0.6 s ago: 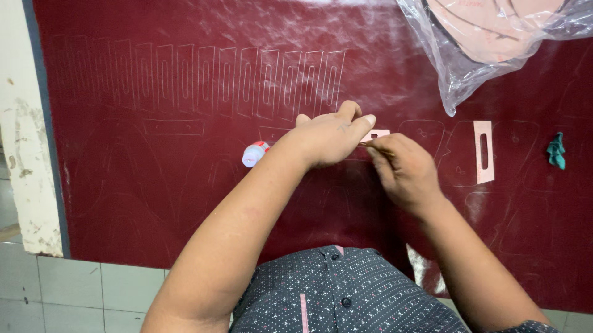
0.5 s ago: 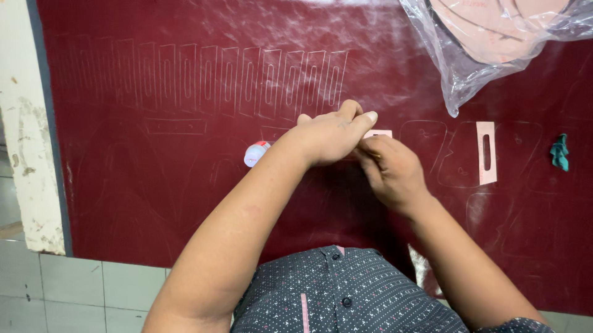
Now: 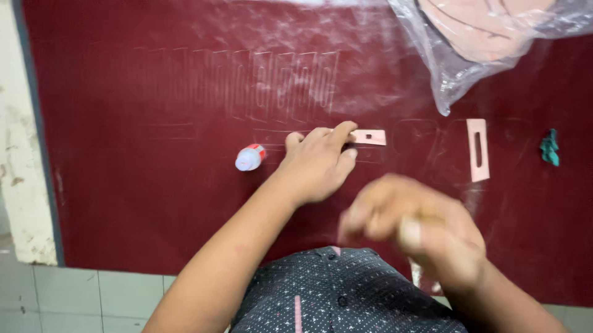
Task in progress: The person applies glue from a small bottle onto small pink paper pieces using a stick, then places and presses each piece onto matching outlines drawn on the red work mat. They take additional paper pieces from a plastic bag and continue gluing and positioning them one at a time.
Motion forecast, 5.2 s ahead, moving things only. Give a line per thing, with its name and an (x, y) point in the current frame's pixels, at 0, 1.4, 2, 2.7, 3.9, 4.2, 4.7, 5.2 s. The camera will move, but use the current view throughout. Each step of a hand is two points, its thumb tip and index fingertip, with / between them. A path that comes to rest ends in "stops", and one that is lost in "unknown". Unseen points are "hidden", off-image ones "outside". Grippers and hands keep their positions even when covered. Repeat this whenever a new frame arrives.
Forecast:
thin yellowish stick: hidden (428, 166) (395, 141) (398, 146) (366, 138) (380, 138) (380, 140) (386, 130)
left hand: (351, 153)/(350, 127) (354, 183)/(359, 143) (355, 188)/(360, 146) (354, 194)/(359, 152) (351, 196)/(356, 157) (351, 196)/(358, 152) (350, 197)/(357, 152) (350, 189)/(356, 144)
right hand: (411, 231)/(386, 238) (408, 163)/(389, 161) (389, 144)/(386, 136) (384, 144)/(382, 137) (361, 141)/(358, 134) (374, 138)/(371, 131) (369, 142)/(367, 135) (376, 135)/(372, 133)

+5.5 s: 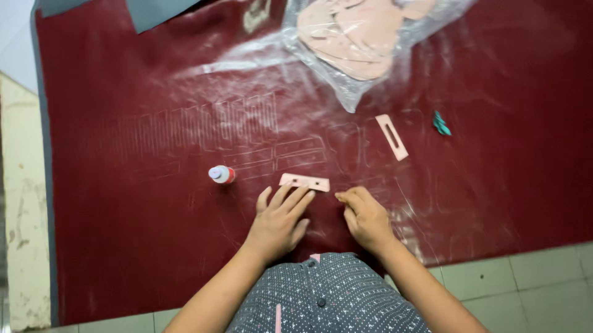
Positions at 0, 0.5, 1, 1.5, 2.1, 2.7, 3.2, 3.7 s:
pink paper template with two small holes: (305, 182) (301, 194) (301, 194) (300, 203) stops
pink paper template with long slot: (392, 137) (392, 137) (392, 137) (392, 137) (376, 141) (306, 154) (287, 117) (286, 118)
thin yellowish stick: hidden hidden hidden hidden hidden (317, 171) (304, 121) hidden
left hand: (304, 223)/(307, 193) (231, 254)/(217, 229) (233, 256)/(217, 230) (230, 268)/(214, 243) (231, 270)/(215, 246) (231, 268)/(215, 244) (282, 187)/(282, 172) (284, 141)/(284, 121)
right hand: (346, 204)/(340, 194) (351, 219)/(355, 208) (348, 212)/(354, 202) (316, 203)/(313, 190) (376, 150)/(385, 147) (307, 173)/(318, 154) (291, 133)/(296, 112) (296, 140)/(296, 116)

